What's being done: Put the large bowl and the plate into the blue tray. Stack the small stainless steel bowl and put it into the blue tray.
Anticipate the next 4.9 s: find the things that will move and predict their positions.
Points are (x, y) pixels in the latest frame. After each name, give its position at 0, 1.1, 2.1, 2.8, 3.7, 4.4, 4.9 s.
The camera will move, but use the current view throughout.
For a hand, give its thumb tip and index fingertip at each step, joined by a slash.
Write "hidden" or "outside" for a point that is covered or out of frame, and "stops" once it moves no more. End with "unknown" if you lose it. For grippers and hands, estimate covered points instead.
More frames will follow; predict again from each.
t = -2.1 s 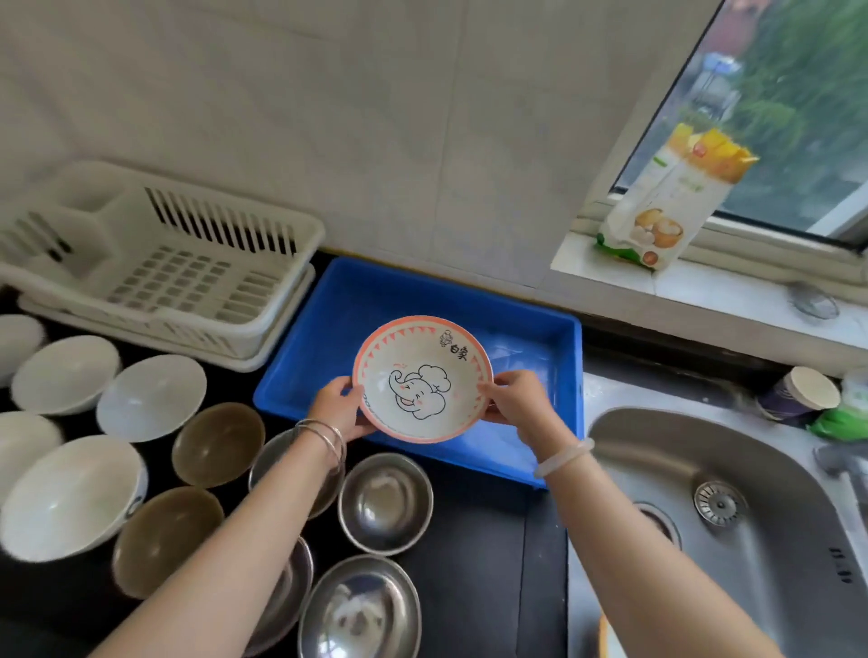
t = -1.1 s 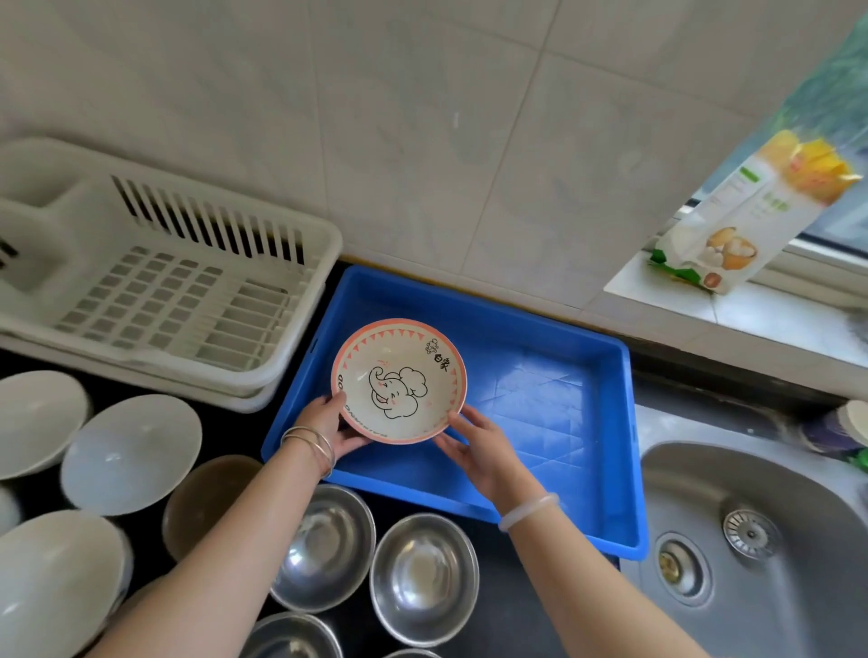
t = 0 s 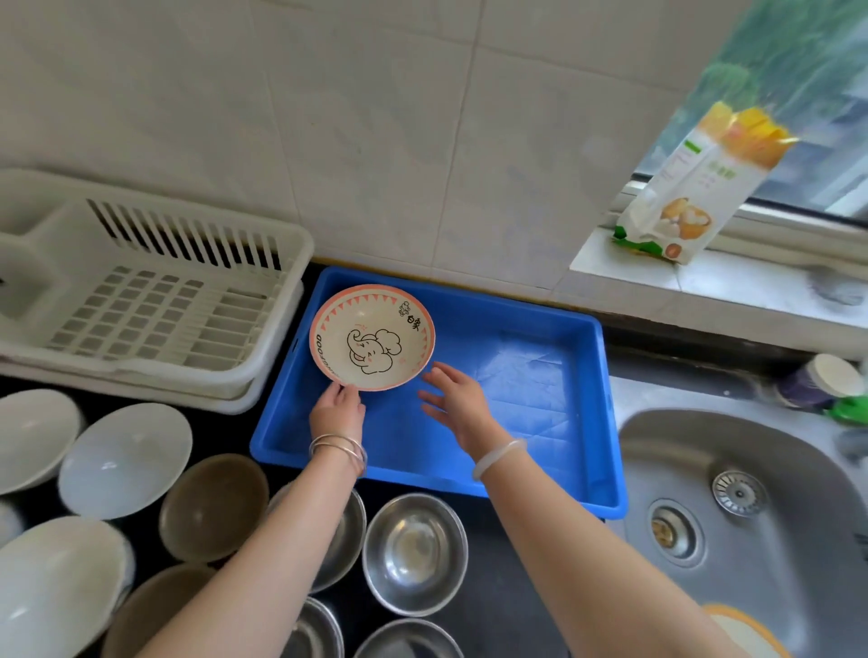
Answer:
large orange-rimmed bowl: (746, 634) outside (426, 375) (374, 327) stops
small stainless steel bowl: (415, 554) (415, 554) (415, 554) (415, 554) (415, 554) (431, 555) (484, 559)
small stainless steel bowl: (408, 640) (408, 640) (408, 640) (408, 640) (408, 640) outside (445, 610)
left hand: (353, 387)/(363, 380) outside/(660, 609) (364, 385)/(359, 355) (329, 345)/(326, 328) (343, 523)/(339, 505) (371, 636)/(383, 619) (404, 584)/(401, 575)
right hand: (429, 370)/(425, 365) outside (480, 363)/(471, 356) (433, 325)/(418, 325) (456, 435)/(443, 446) (473, 550)/(463, 561) (529, 550)/(517, 565)

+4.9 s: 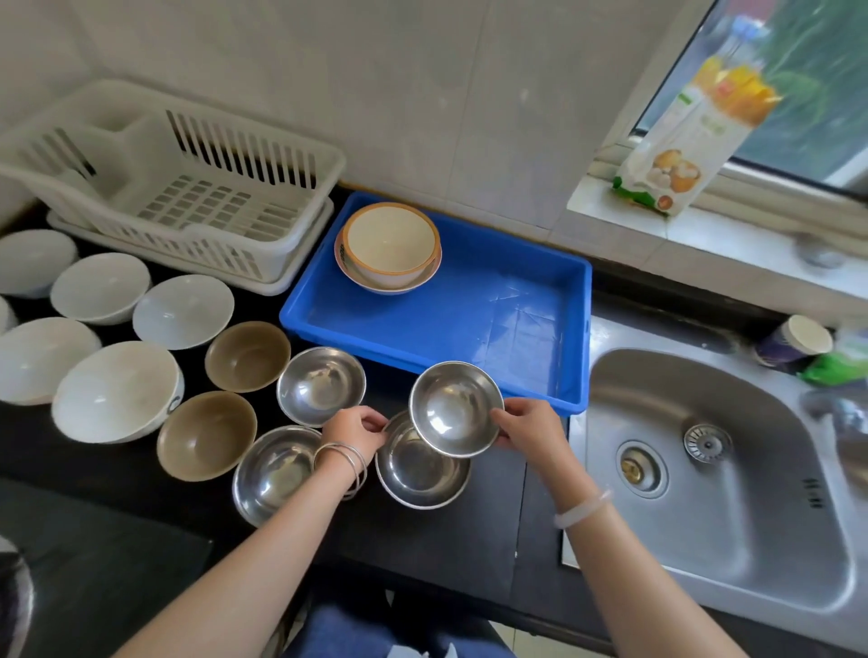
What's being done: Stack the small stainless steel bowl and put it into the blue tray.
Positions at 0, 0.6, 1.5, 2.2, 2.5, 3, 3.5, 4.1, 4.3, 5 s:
small stainless steel bowl: (456, 408) (439, 440) (453, 368) (476, 305) (477, 300) (478, 268) (476, 256) stops
small stainless steel bowl: (422, 464) (424, 451) (451, 380) (475, 316) (475, 312) (476, 280) (475, 267) stops
left hand: (390, 431)/(389, 426) (395, 431)/(394, 416) (409, 364)/(407, 352) (443, 306)/(447, 298) (444, 308)/(447, 309) (454, 287)/(452, 287) (452, 278)/(453, 278) (412, 310)/(411, 310) (355, 363)/(354, 355) (244, 495)/(239, 489)
right hand: (495, 416)/(483, 422) (473, 433)/(476, 439) (488, 364)/(487, 363) (510, 313)/(497, 313) (510, 313)/(499, 310) (509, 287)/(498, 288) (507, 277)/(496, 279) (472, 302)/(457, 303) (408, 353)/(396, 364) (364, 393)/(354, 395)

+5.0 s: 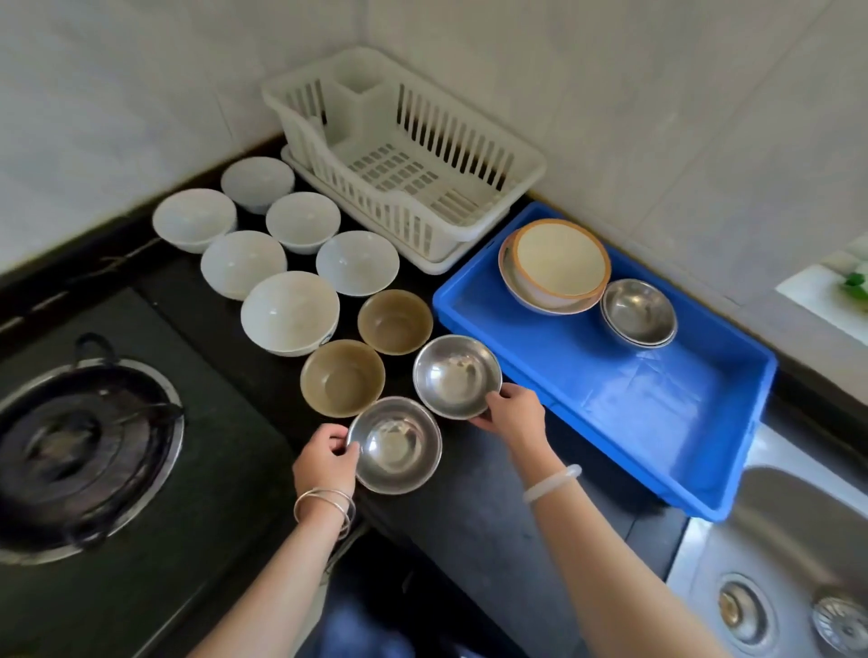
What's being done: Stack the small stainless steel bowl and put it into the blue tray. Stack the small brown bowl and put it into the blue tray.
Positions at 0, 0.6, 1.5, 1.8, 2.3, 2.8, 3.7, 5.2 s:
small stainless steel bowl: (457, 377) (409, 437) (502, 373) (602, 332) (650, 310) stops
small stainless steel bowl: (393, 445) (401, 445) (502, 378) (602, 337) (648, 316) (640, 314) stops
small brown bowl: (395, 322) (395, 322) (395, 322) (395, 322) (395, 322) (395, 322) (395, 322) (353, 353)
small brown bowl: (342, 379) (342, 379) (342, 379) (342, 379) (342, 379) (342, 379) (342, 379) (341, 399)
left hand: (353, 444)/(351, 437) (360, 429)/(369, 430) (458, 358)/(465, 357) (559, 317)/(567, 317) (615, 311)/(627, 308) (618, 322)/(615, 309) (588, 324)/(592, 311) (301, 382)/(309, 374)
right hand: (487, 398)/(477, 396) (451, 430)/(447, 437) (538, 377)/(534, 371) (636, 344)/(634, 338) (682, 321)/(675, 320) (676, 319)/(671, 317) (673, 333)/(662, 329) (391, 351)/(388, 349)

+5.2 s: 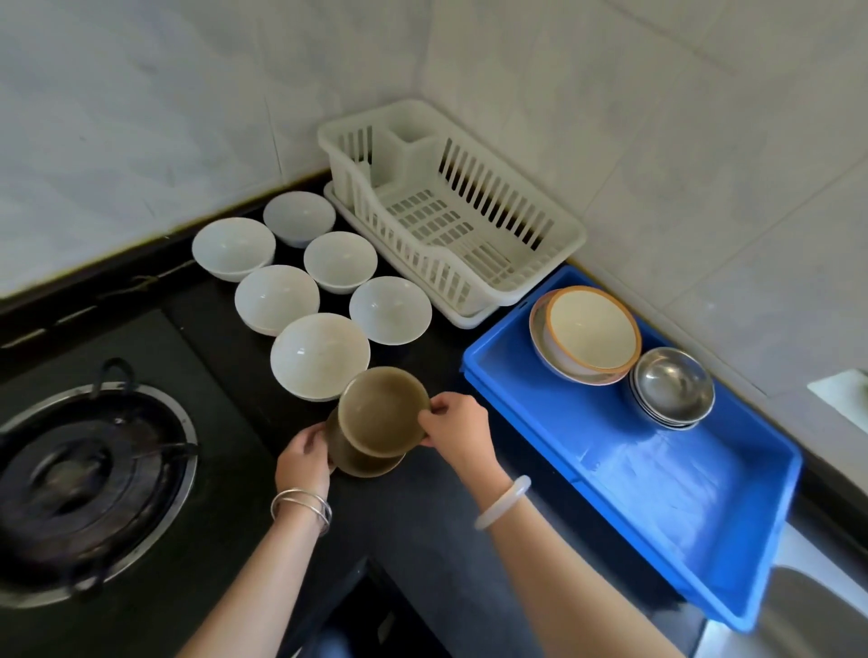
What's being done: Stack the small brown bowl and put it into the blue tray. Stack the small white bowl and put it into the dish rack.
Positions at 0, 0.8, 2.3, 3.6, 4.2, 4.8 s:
small brown bowl: (384, 411) (369, 432) (720, 463) (734, 447) stops
small brown bowl: (361, 450) (368, 441) (714, 470) (731, 456) stops
left hand: (323, 431)/(331, 422) (333, 443)/(332, 427) (678, 462)/(699, 466) (693, 453)/(687, 446) (449, 384)/(452, 368) (302, 386)/(264, 356)
right hand: (420, 410)/(418, 408) (398, 435)/(397, 423) (723, 498)/(715, 483) (748, 493)/(732, 487) (506, 393)/(490, 405) (408, 341)/(405, 340)

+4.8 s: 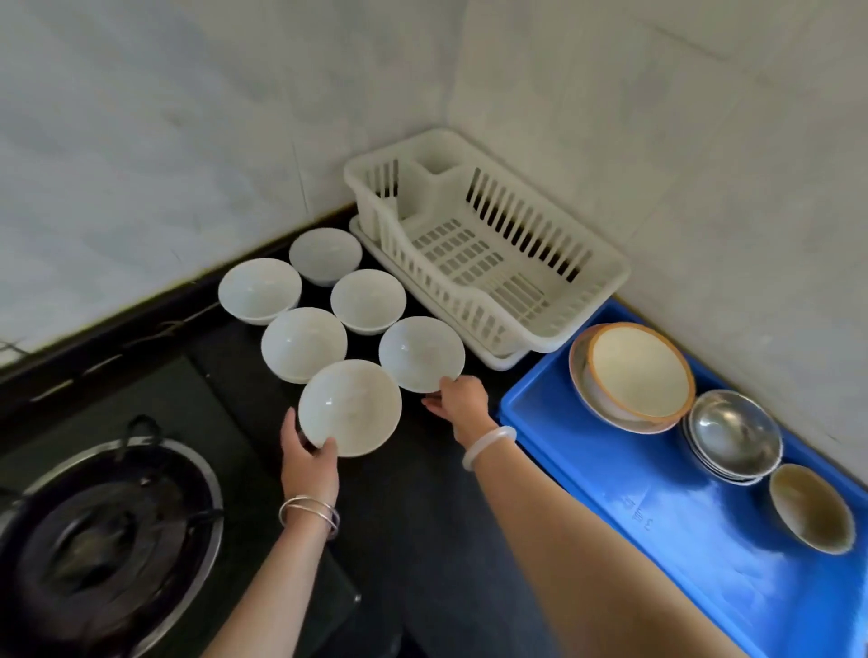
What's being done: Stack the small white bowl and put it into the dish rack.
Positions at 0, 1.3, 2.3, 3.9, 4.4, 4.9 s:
white bowl with printed pattern: (350, 407) (351, 415) (442, 255) (464, 233) stops
small white bowl: (422, 354) (356, 406) (444, 240) (465, 216) stops
left hand: (331, 440)/(291, 408) (317, 430)/(306, 407) (399, 245)/(397, 234) (431, 214)/(434, 220) (361, 263)/(361, 252) (280, 367)/(249, 345)
right hand: (440, 386)/(436, 383) (391, 411)/(404, 395) (478, 256)/(476, 243) (505, 212)/(491, 222) (416, 265)/(402, 271) (388, 324)/(387, 322)

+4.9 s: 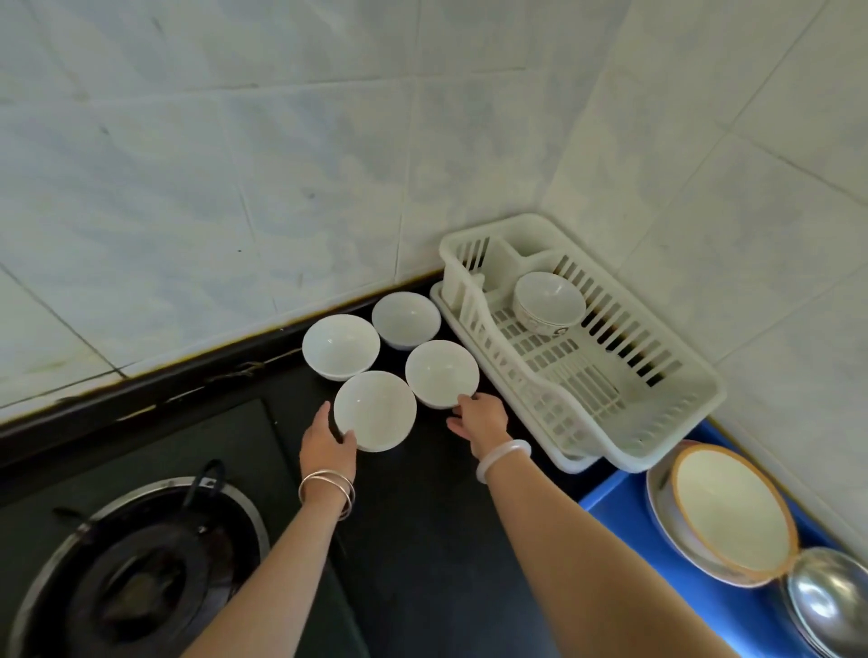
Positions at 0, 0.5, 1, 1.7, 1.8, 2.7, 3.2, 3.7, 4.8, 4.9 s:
small white bowl: (374, 411) (373, 415) (375, 421) (383, 419) (394, 407) (618, 371) (614, 379) stops
small white bowl: (442, 373) (410, 367) (376, 405) (383, 404) (393, 392) (622, 356) (618, 366) stops
left hand: (349, 432)/(323, 402) (344, 427)/(336, 409) (337, 413)/(337, 408) (352, 420)/(348, 398) (362, 405)/(357, 379) (594, 352)/(590, 344) (588, 362)/(587, 353) (580, 338)/(579, 334) (321, 373)/(307, 350) (320, 372)/(307, 349)
right hand: (459, 402)/(457, 399) (440, 387)/(437, 386) (407, 406)/(412, 410) (405, 402)/(407, 388) (419, 385)/(421, 377) (646, 340)/(639, 357) (639, 351)/(642, 362) (658, 329)/(645, 354) (424, 339)/(420, 343) (427, 336)/(424, 331)

